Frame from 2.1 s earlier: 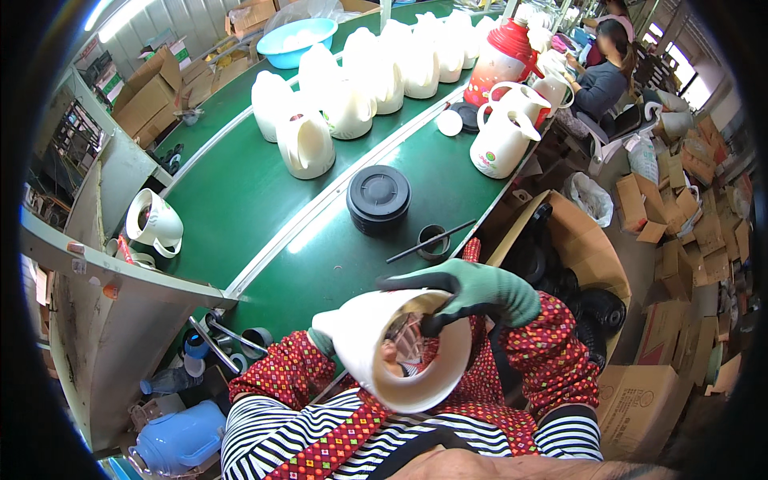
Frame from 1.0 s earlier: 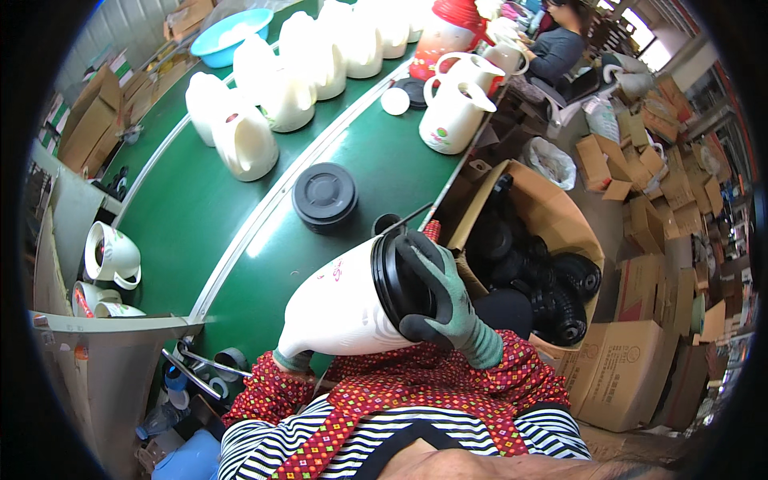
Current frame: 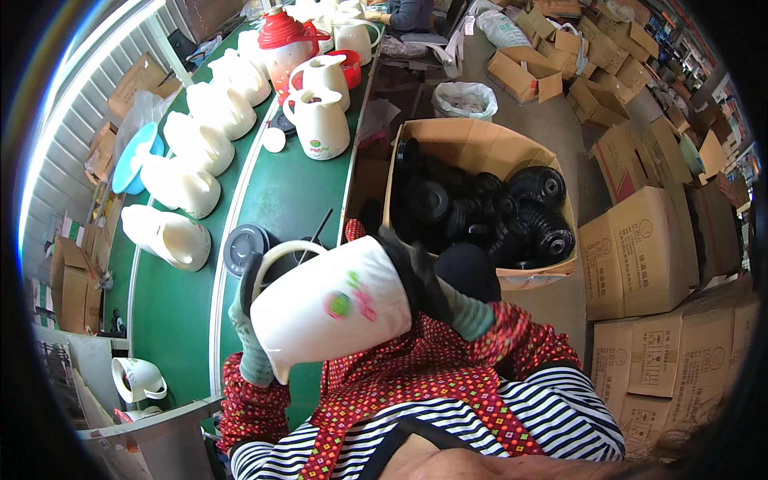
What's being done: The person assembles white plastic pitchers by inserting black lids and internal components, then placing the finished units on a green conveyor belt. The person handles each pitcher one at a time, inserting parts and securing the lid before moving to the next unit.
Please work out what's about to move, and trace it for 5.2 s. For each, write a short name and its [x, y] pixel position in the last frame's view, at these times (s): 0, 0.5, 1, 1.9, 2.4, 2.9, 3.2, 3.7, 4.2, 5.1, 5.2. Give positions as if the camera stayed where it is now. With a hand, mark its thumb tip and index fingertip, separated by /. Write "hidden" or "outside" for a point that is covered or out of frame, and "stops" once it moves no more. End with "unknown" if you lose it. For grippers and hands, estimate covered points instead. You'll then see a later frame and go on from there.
white plastic pitcher: [330, 306] [339, 305] [335, 315] [342, 320] [355, 302] [368, 295] [369, 296] [423, 279] [406, 323] stops
round black lid: [406, 278] [411, 287] [396, 297] [416, 305] hidden hidden hidden [485, 248] [394, 285] [400, 286] [401, 286]
metal socket wrench with crossbar: [312, 244] [312, 244] [312, 244] [312, 244] [312, 244] [312, 244] [312, 244] [312, 244] [307, 259] [401, 247] [410, 240]
left hand: [288, 291]/[284, 255] [307, 288]/[312, 259] [324, 304]/[333, 281] [347, 309]/[345, 286] [326, 285]/[309, 238] [370, 347]/[370, 293] [374, 341]/[374, 298] [367, 344]/[342, 298] [304, 274]/[301, 250] [508, 249]/[499, 235] [512, 229]/[503, 228]
right hand: [399, 258]/[372, 238] [413, 279]/[388, 237] [408, 323]/[381, 255] [410, 346]/[394, 283] [392, 330]/[374, 266] [410, 330]/[378, 302] [404, 330]/[372, 303] [459, 238]/[455, 236] [389, 287]/[387, 266] [385, 253]/[380, 259] [388, 248]/[383, 254]

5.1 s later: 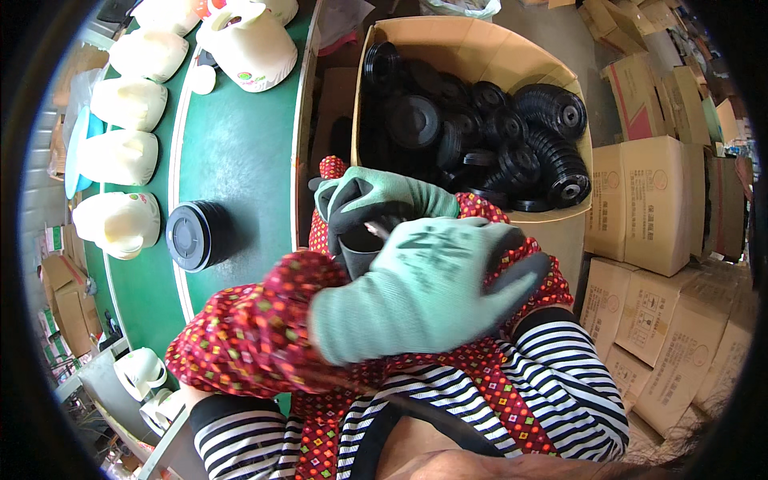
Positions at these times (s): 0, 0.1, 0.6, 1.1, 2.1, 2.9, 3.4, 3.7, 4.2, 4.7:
white plastic pitcher: [379, 322] [379, 321] [380, 318] [380, 318] [131, 308] [111, 256] stops
white plastic pitcher: [140, 373] [140, 373] [140, 373] [140, 373] [140, 373] [126, 361] [127, 353] [176, 340] [251, 326] [223, 343]
round black lid: [188, 236] [188, 236] [188, 236] [188, 236] [188, 236] [188, 236] [188, 236] [188, 236] [188, 236] [197, 217]
metal socket wrench with crossbar: [365, 244] [385, 245] [380, 255] [340, 229] [253, 212] stops
left hand: [527, 288]/[516, 243] [545, 293]/[527, 248] [346, 253]/[347, 181] [307, 215]/[298, 213] [156, 340]/[160, 327] [131, 344]/[128, 362] [156, 340]/[144, 343] [220, 364]/[196, 354] [253, 344]/[248, 304] [218, 338]/[216, 312]
right hand: [347, 232]/[343, 232] [349, 227]/[346, 229] [391, 243]/[382, 207] [383, 297]/[370, 220] [245, 231]/[239, 221] [301, 243]/[296, 243] [209, 305]/[202, 266] [184, 312]/[192, 280] [250, 309]/[247, 276] [212, 249]/[180, 213]

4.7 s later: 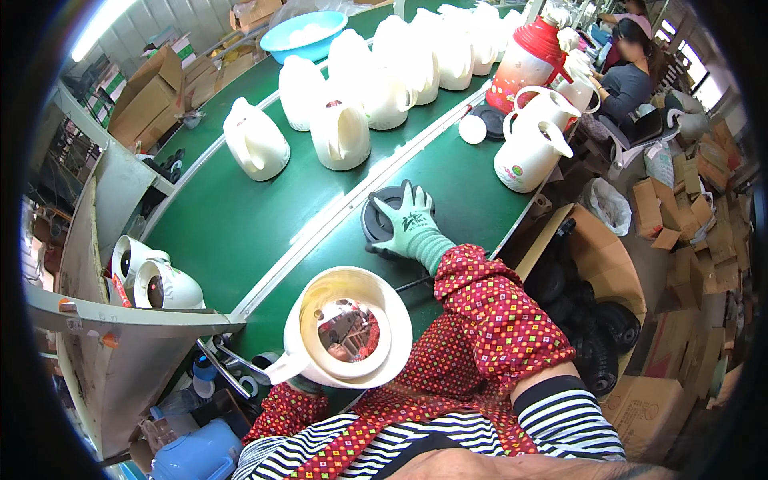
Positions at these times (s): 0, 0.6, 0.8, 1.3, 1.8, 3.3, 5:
white plastic pitcher: [346, 330] [406, 334] [443, 346] [503, 357] [520, 363] [534, 389] [541, 399]
round black lid: [390, 216] [467, 319] [501, 333] [553, 354] [553, 355] hidden [543, 366]
metal socket wrench with crossbar: [414, 284] [414, 284] [414, 284] [414, 284] [414, 284] [414, 284] [454, 280]
left hand: [339, 321]/[345, 297] [397, 339]/[405, 317] [422, 343]/[426, 319] [423, 319]/[430, 290] [451, 311]/[457, 294] [477, 404]/[533, 359] [435, 297]/[442, 274]
right hand: [373, 248]/[374, 196] [456, 352]/[470, 275] [499, 351]/[502, 285] [544, 365]/[550, 308] [555, 347]/[549, 304] [499, 429]/[528, 374] [550, 375]/[547, 367]

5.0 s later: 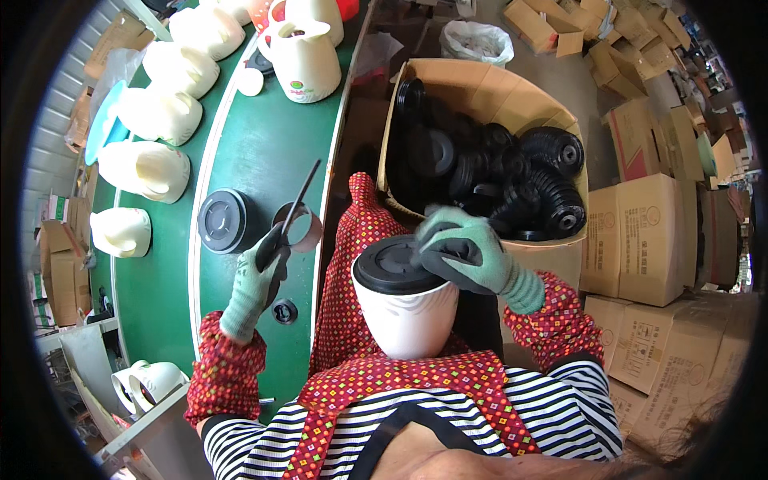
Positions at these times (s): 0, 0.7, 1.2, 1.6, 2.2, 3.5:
white plastic pitcher: [407, 310] [439, 275] [439, 275] [439, 275] [378, 302] [153, 249]
metal socket wrench with crossbar: [296, 223] [433, 241] [405, 245] [406, 231] [279, 236] [293, 240]
left hand: [286, 252]/[284, 226] [441, 252]/[457, 198] [372, 206]/[380, 190] [408, 193]/[418, 186] [275, 259]/[269, 256] [142, 267]/[145, 276]
right hand: [427, 265]/[420, 257] [419, 215]/[413, 207] [424, 255]/[424, 209] [410, 272]/[414, 217] [414, 298]/[408, 254] [312, 68]/[315, 42]

